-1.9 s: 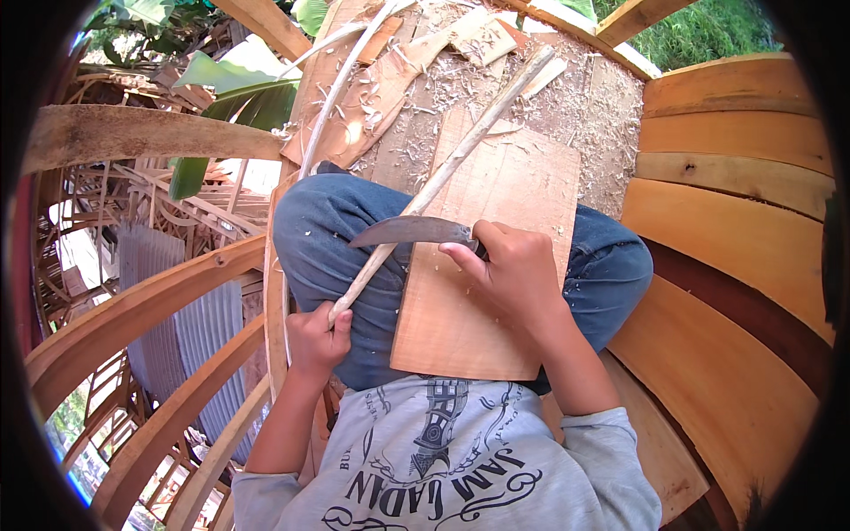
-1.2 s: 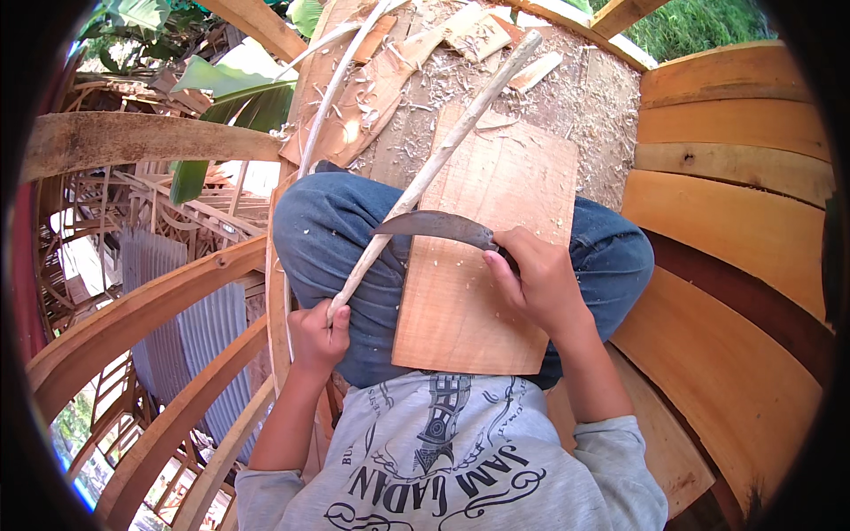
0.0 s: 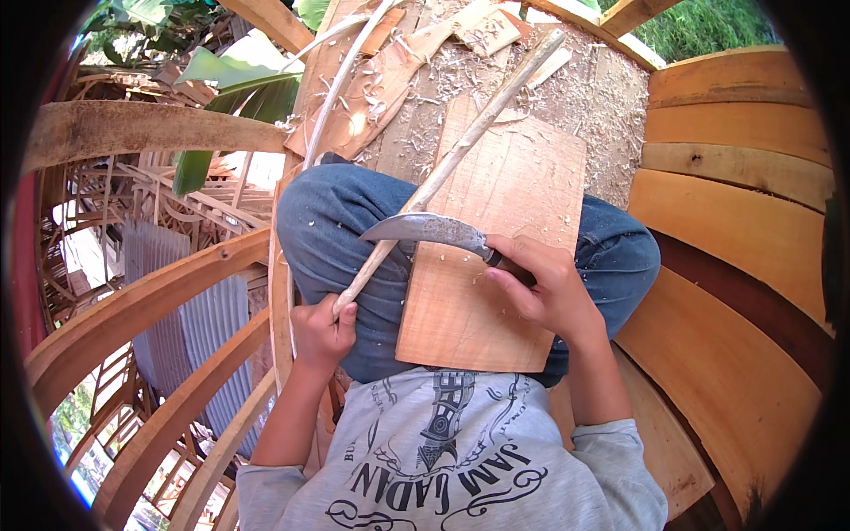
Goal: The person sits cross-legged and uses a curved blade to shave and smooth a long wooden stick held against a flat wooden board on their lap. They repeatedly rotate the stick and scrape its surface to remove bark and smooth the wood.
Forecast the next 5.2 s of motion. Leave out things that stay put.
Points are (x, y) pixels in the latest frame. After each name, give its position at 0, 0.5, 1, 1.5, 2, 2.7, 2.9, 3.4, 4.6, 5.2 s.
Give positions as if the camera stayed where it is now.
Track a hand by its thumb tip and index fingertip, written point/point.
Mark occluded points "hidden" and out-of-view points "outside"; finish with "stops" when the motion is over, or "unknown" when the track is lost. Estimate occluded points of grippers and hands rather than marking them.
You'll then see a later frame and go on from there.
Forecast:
curved metal knife: (449, 231) (465, 202) (467, 192) (438, 241) (446, 221) (490, 170) (486, 170) (450, 202) (560, 130) (500, 176)
right hand: (495, 273)/(493, 241) (499, 253)/(512, 225) (500, 246)/(513, 221) (481, 277)/(490, 256) (486, 257)/(494, 234) (511, 238)/(527, 216) (500, 244)/(513, 222) (499, 242)/(508, 223) (562, 205)/(576, 190) (550, 201)/(546, 207)

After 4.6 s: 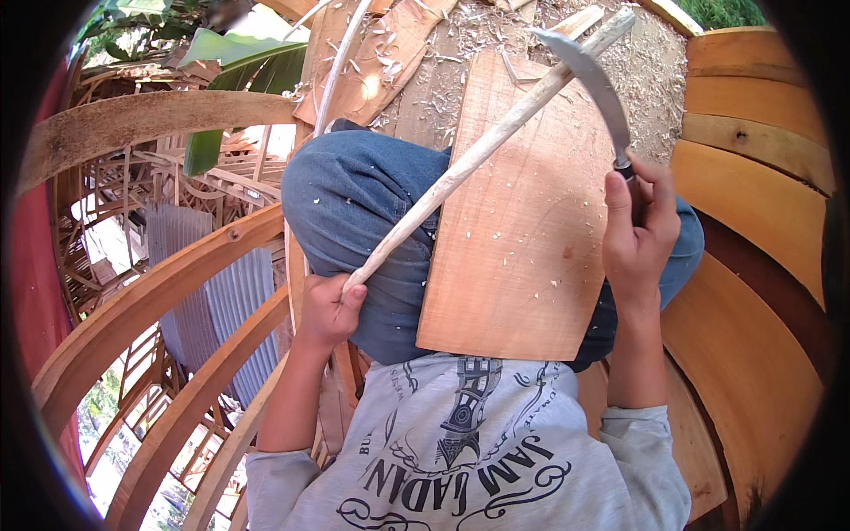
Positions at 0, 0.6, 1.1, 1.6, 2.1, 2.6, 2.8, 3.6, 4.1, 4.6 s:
long whittled wooden stick: (481, 149) (468, 149) (414, 118) (626, 110) (634, 139) (643, 155) (642, 148) (627, 107) (659, 133) (685, 151)
curved metal knife: (603, 93) (535, 143) (552, 159) (550, 230) (629, 188) (634, 195) (627, 188) (621, 153) (638, 183) (662, 201)
left hand: (367, 287)/(354, 305) (353, 281)/(340, 309) (333, 260)/(332, 307) (480, 308)/(461, 328) (494, 335)/(476, 346) (499, 335)/(476, 342) (496, 329)/(475, 337) (492, 306)/(481, 330) (496, 327)/(479, 324) (504, 333)/(483, 328)
right hand: (606, 180)/(621, 164) (593, 175)/(587, 181) (564, 209)/(582, 237) (560, 268)/(585, 266) (633, 220)/(651, 241) (637, 219)/(662, 233) (630, 217)/(648, 238) (623, 196)/(643, 220) (644, 215)/(640, 223) (658, 242)/(638, 239)

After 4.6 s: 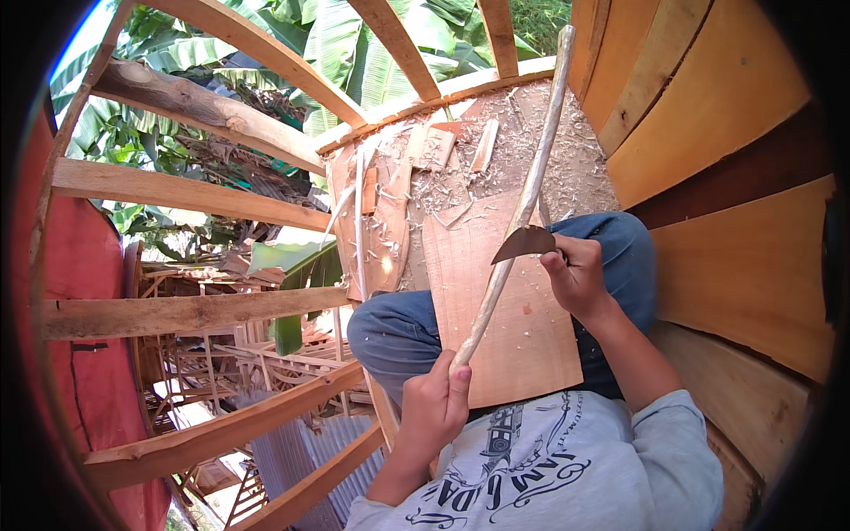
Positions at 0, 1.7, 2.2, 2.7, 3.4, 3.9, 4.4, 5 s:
long whittled wooden stick: (529, 199) (527, 201) (519, 196) (541, 202) (520, 208) (520, 241) (516, 218) (530, 220)
curved metal knife: (531, 240) (524, 248) (520, 224) (591, 152) (552, 236) (549, 273) (533, 300) (560, 235)
left hand: (467, 364)/(463, 369) (466, 367)/(467, 375) (465, 362)/(469, 374) (469, 368)/(471, 379) (467, 349)/(491, 385) (489, 342)/(505, 355) (509, 363)/(499, 350) (513, 371)/(513, 355)
right hand: (529, 266)/(546, 270) (522, 269)/(529, 273) (519, 254)/(528, 260) (581, 184)/(571, 220) (502, 287)/(496, 287) (538, 307)/(547, 314) (519, 317)/(574, 285) (544, 255)/(593, 238)

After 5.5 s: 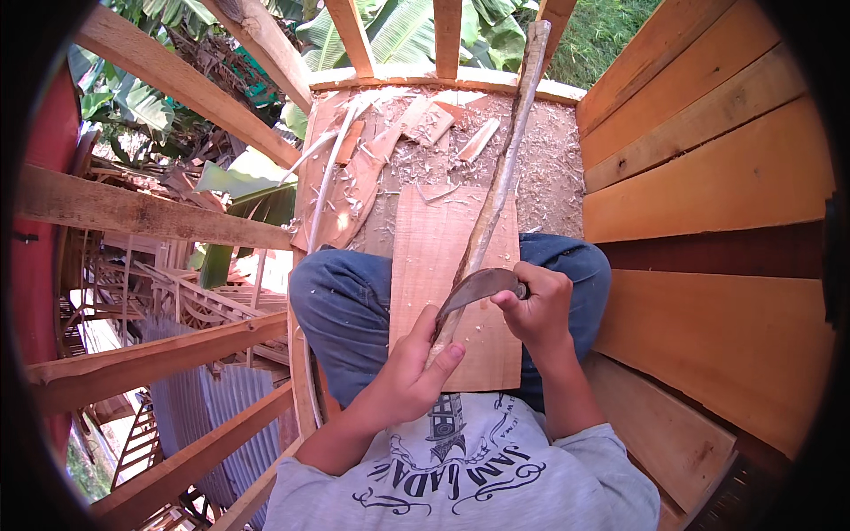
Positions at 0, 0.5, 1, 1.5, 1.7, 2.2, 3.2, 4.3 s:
long whittled wooden stick: (494, 203) (522, 223) (499, 203) (509, 214) (567, 264) (458, 195) (414, 214) (454, 216)
curved metal knife: (487, 283) (546, 231) (481, 295) (517, 261) (648, 187) (458, 284) (481, 234) (446, 289)
left hand: (462, 345)/(455, 328) (485, 378)/(474, 373) (474, 372)/(462, 341) (484, 400)/(464, 366) (491, 433)/(473, 400) (462, 382)/(439, 344) (429, 368)/(405, 330) (450, 381)/(423, 347)
right hand: (478, 300)/(524, 294) (553, 226)/(569, 247) (472, 315)/(513, 305) (503, 271)/(553, 264) (644, 197)/(631, 237) (449, 305)/(507, 292) (481, 247)/(494, 276) (450, 302)/(489, 297)

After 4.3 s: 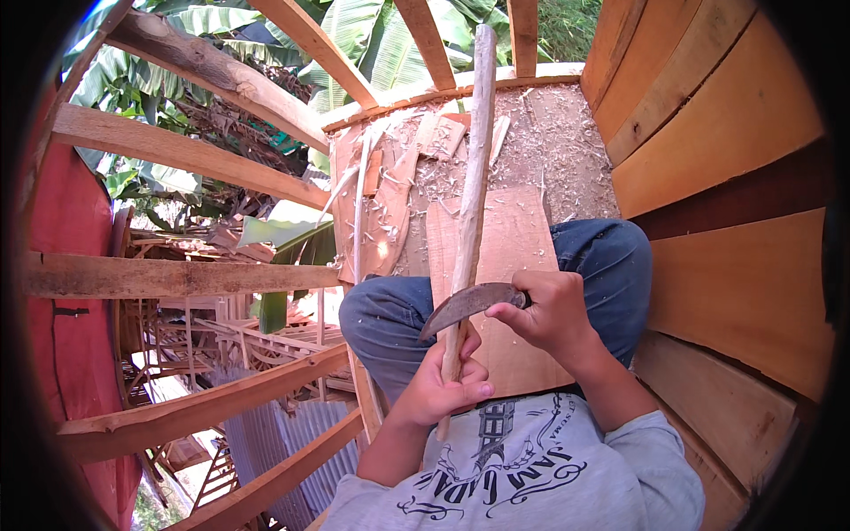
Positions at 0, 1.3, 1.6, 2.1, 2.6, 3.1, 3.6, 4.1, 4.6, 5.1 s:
long whittled wooden stick: (470, 226) (493, 206) (560, 236) (459, 206) (469, 214) (466, 221) (471, 216) (461, 218) (438, 219) (491, 212)
curved metal knife: (479, 297) (511, 268) (648, 141) (489, 300) (499, 293) (498, 271) (484, 286) (482, 265) (580, 158) (483, 312)
left hand: (492, 387)/(462, 358) (510, 377)/(489, 355) (523, 396)/(507, 380) (489, 357)/(469, 341) (493, 365)/(471, 343) (499, 366)/(472, 355) (487, 365)/(461, 343) (484, 361)/(460, 338) (471, 361)/(451, 337) (492, 361)/(475, 337)
right hand: (483, 310)/(525, 297) (499, 284)/(557, 261) (636, 159)/(639, 205) (482, 321)/(538, 292) (487, 311)/(546, 276) (483, 292)/(543, 263) (482, 304)/(529, 292) (471, 282)/(521, 257) (577, 183)/(594, 218) (492, 301)/(522, 297)

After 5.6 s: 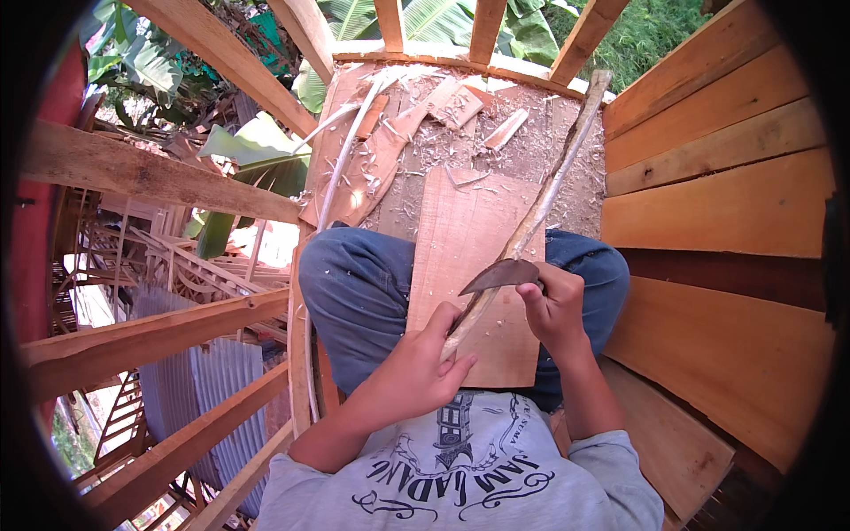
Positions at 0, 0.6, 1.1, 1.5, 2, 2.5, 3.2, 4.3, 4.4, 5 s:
long whittled wooden stick: (534, 220) (553, 230) (571, 230) (598, 244) (598, 239) (587, 234) (592, 237) (563, 241) (561, 245) (593, 257)
curved metal knife: (513, 272) (532, 280) (566, 284) (547, 330) (575, 290) (556, 289) (562, 288) (520, 320) (534, 304) (579, 301)
left hand: (474, 357)/(465, 321) (485, 368)/(476, 333) (519, 371)/(508, 336) (508, 375)/(496, 346) (528, 377)/(518, 343) (512, 378)/(508, 339) (510, 378)/(507, 340) (486, 383)/(475, 353) (487, 385)/(475, 356) (510, 396)/(498, 368)
right hand: (500, 295)/(513, 296) (522, 290)/(529, 291) (559, 291)/(554, 292) (542, 327)/(552, 309) (568, 294)/(563, 300) (535, 318)/(543, 309) (538, 319)/(546, 319) (514, 357)/(524, 361) (508, 367)/(520, 371) (555, 320)/(554, 320)

